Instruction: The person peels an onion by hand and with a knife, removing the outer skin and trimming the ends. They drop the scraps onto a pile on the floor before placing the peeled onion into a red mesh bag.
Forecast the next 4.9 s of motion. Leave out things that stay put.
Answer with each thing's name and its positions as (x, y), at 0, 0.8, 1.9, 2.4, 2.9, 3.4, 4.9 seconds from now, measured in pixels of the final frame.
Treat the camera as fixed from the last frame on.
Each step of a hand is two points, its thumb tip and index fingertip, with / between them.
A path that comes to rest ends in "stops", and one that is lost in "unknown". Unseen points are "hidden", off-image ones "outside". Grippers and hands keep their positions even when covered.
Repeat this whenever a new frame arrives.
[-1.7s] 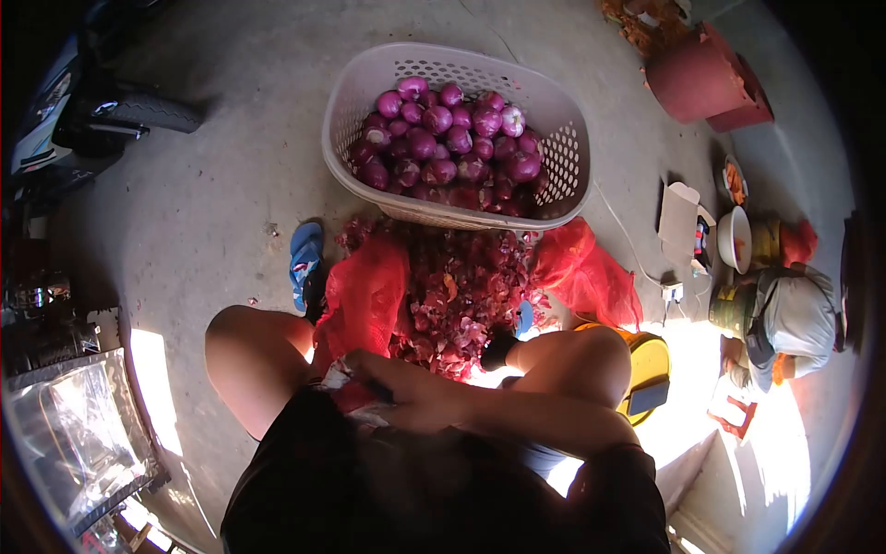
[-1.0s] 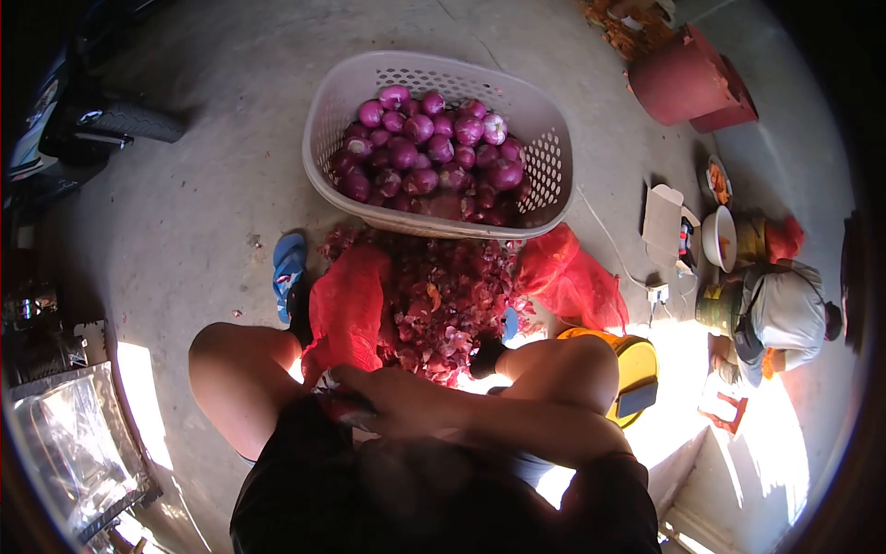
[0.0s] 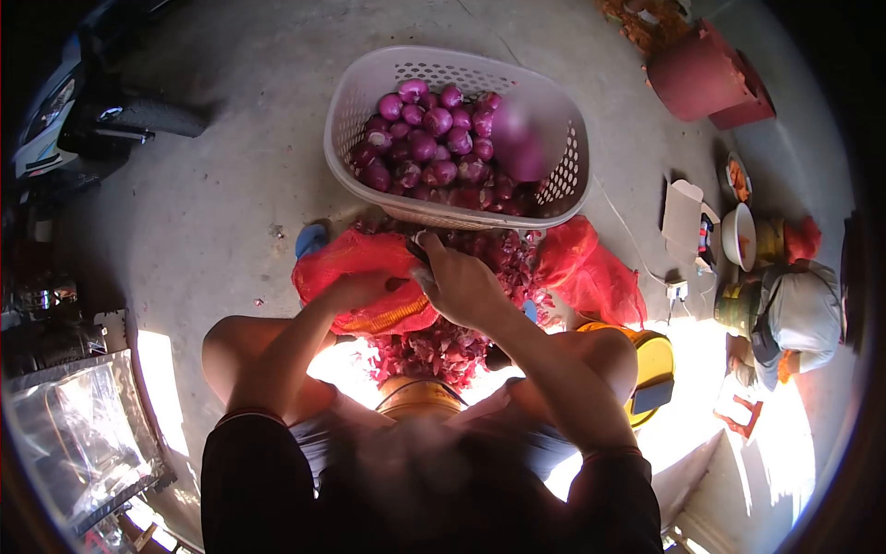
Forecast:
red onion: hidden (403, 237) (403, 274) (411, 272) (423, 292) (417, 268) (387, 262)
small knife: (417, 249) hidden (432, 266) hidden hidden hidden (427, 266)
red mesh bag: (363, 281) (396, 352) stops
left hand: (397, 291)/(398, 287) (381, 216)/(414, 212) (383, 231)/(424, 239) (399, 245)/(413, 225) (429, 313)/(417, 244) (428, 293)/(413, 246) (355, 244)/(401, 230)
right hand: (419, 276)/(428, 243) (463, 269)/(485, 212) (440, 293)/(437, 245) (439, 267)/(441, 226) (471, 293)/(481, 255) (485, 262)/(475, 241) (430, 294)/(432, 240)

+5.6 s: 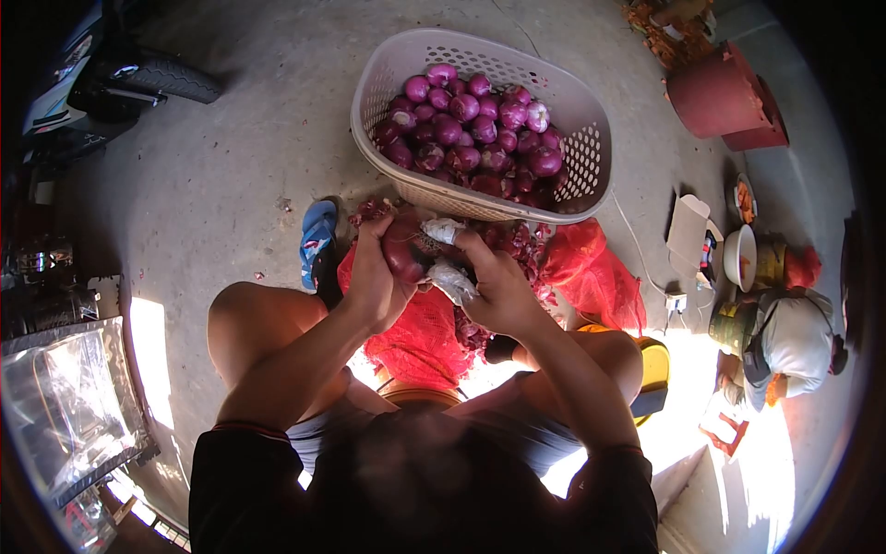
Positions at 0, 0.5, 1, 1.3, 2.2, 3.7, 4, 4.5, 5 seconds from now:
red onion: (410, 249) (410, 257) (416, 266) (421, 268) (415, 249) (412, 239) (410, 243) (412, 246) (419, 245)
small knife: (446, 251) (446, 253) (445, 258) (449, 251) hidden (457, 251) (457, 248) (459, 251) (474, 243)
left hand: (384, 215)/(429, 215) (394, 215)/(434, 226) (408, 213)/(443, 235) (409, 220)/(442, 229) (399, 234)/(422, 229) (403, 232)/(419, 212) (410, 243)/(422, 213) (407, 245)/(418, 202) (404, 257)/(425, 206)
right hand: (452, 285)/(443, 235) (451, 281)/(441, 234) (459, 278)/(445, 240) (459, 271)/(448, 232) (492, 242)/(473, 218) (468, 282)/(465, 230) (466, 279)/(461, 228) (461, 278)/(455, 229) (480, 277)/(471, 226)

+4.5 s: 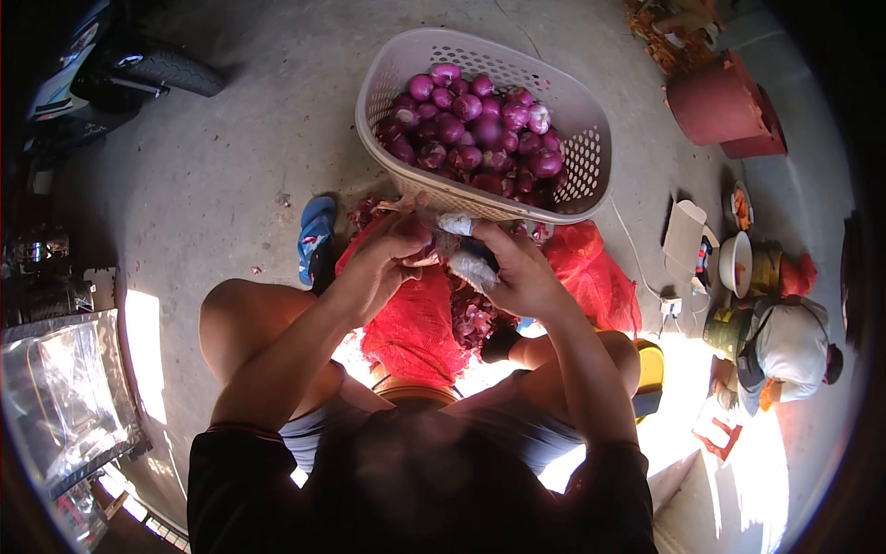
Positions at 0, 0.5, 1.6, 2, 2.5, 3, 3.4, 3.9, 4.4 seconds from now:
red onion: (417, 240) (424, 238) (399, 222) (412, 232) (401, 222) (399, 211) (420, 234) (426, 243) (426, 244)
small knife: (464, 245) (478, 237) (465, 235) (454, 230) (451, 238) (443, 243) (471, 232) stops
left hand: (413, 238)/(424, 196) (410, 249)/(430, 201) (402, 235)/(394, 182) (437, 271)/(414, 203) (435, 249)/(390, 194) (420, 226)/(377, 179) (439, 258)/(422, 191) (442, 272)/(432, 202) (442, 281)/(435, 205)
right hand: (464, 273)/(460, 224) (483, 272)/(476, 221) (494, 273)/(479, 232) (502, 281)/(477, 240) (489, 294)/(468, 246) (477, 295)/(462, 246) (485, 251)/(487, 211) (479, 256)/(472, 227) (468, 260)/(470, 233)

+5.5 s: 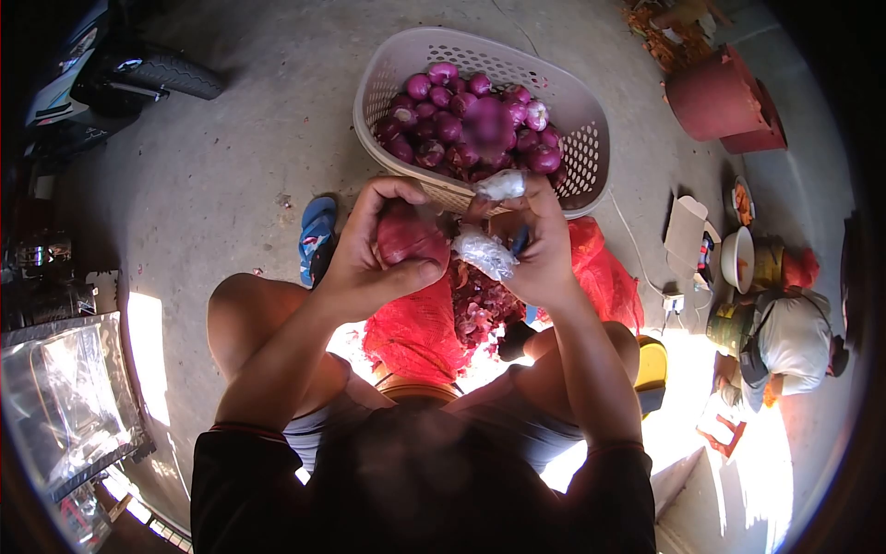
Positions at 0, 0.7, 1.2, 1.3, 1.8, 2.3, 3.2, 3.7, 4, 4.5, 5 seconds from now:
red onion: (413, 238) (417, 238) (433, 232) (430, 226) (411, 213) stops
small knife: (496, 224) (488, 226) (490, 196) (491, 194) (469, 210) (463, 228) (462, 237) (462, 234) (466, 232) (483, 215) (462, 231)
left hand: (436, 271)/(415, 192) (419, 233)/(413, 189) (412, 214)/(424, 189) (418, 226)/(413, 184) (390, 203)/(395, 178) (386, 197)/(395, 175) (396, 202)/(399, 175) (400, 204)/(400, 178) (398, 202)/(404, 177) (390, 202)/(396, 174) (389, 204)/(391, 174)
right hand: (460, 248)/(484, 192) (465, 252)/(475, 203) (472, 227)/(481, 190) (479, 227)/(482, 188) (483, 255)/(478, 204) (461, 261)/(474, 212) (466, 270)/(467, 221) (463, 267)/(463, 217) (465, 261)/(463, 216) (470, 245)/(481, 189) (459, 269)/(466, 212)

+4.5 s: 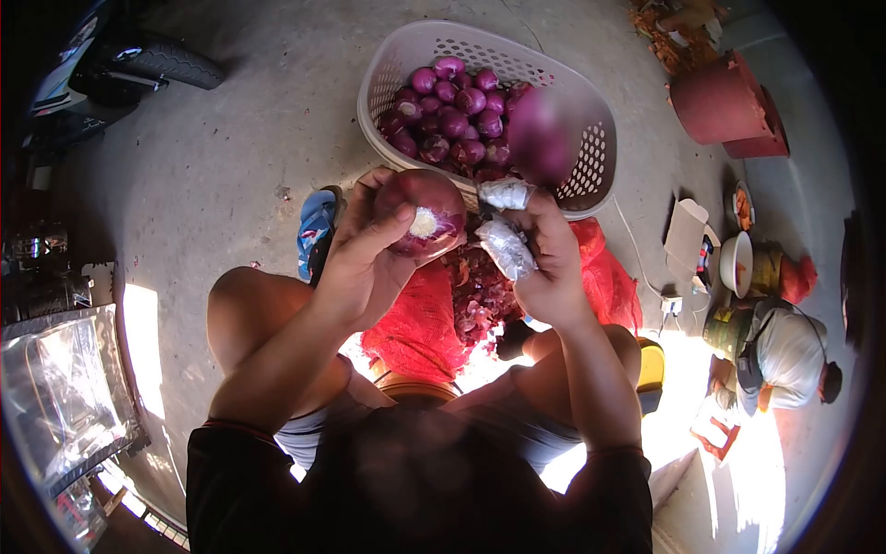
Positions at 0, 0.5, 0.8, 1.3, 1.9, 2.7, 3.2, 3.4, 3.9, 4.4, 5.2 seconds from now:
red onion: (419, 212) (418, 211) (419, 213) (419, 213) (418, 212) (419, 213) (416, 210) (417, 212) (421, 215) (419, 214) (432, 228)
small knife: (496, 217) (472, 233) (473, 231) (472, 231) (475, 241) (511, 202) (476, 231) (475, 232) (479, 231) (492, 228) (493, 248)
left hand: (399, 202)/(405, 171) (398, 204)/(400, 172) (402, 205)/(408, 172) (398, 201)/(409, 168) (406, 208)/(398, 174) (406, 217)/(393, 171) (401, 206)/(397, 166) (400, 207)/(401, 171) (407, 208)/(408, 172) (400, 206)/(401, 170) (421, 219)/(430, 183)
right hand: (481, 249)/(494, 191) (467, 272)/(477, 214) (469, 271)/(476, 213) (471, 266)/(476, 216) (471, 274)/(479, 217) (488, 228)/(507, 170) (464, 265)/(474, 211) (471, 266)/(475, 210) (472, 260)/(474, 210) (468, 255)/(481, 201) (500, 277)/(486, 218)

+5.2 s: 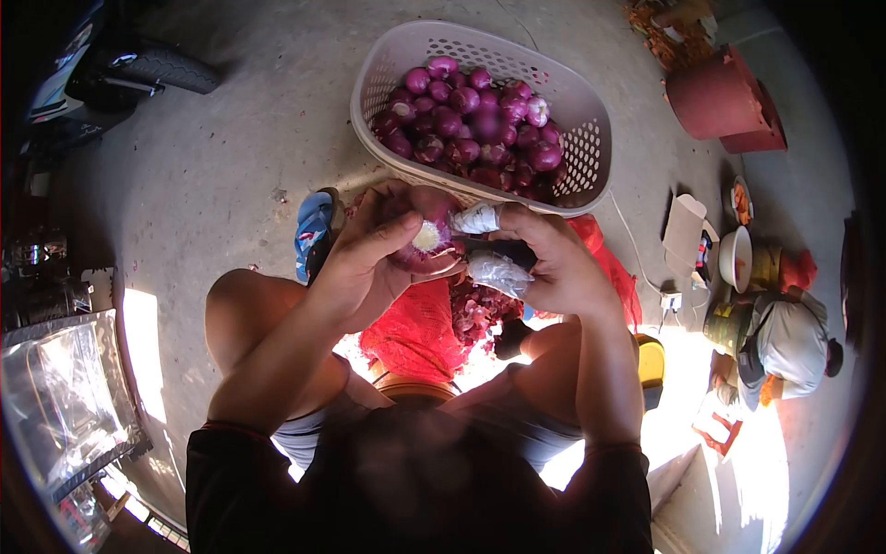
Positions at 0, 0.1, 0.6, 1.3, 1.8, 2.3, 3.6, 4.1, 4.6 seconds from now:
small knife: (485, 247) (485, 248) (482, 247) (476, 242) (474, 241) (471, 234) (472, 230) (490, 234) (498, 207)
left hand: (410, 218)/(420, 182) (414, 218)/(420, 184) (412, 217)/(417, 188) (396, 204)/(403, 176) (398, 210)/(396, 176) (406, 224)/(386, 178) (408, 232)/(383, 181) (426, 240)/(382, 181) (447, 267)/(408, 195)
right hand: (493, 275)/(477, 216) (495, 278)/(478, 218) (492, 273)/(475, 220) (479, 276)/(474, 216) (462, 271)/(475, 214) (455, 266)/(469, 214) (451, 256)/(465, 208) (464, 258)/(491, 185) (480, 230)/(488, 177)

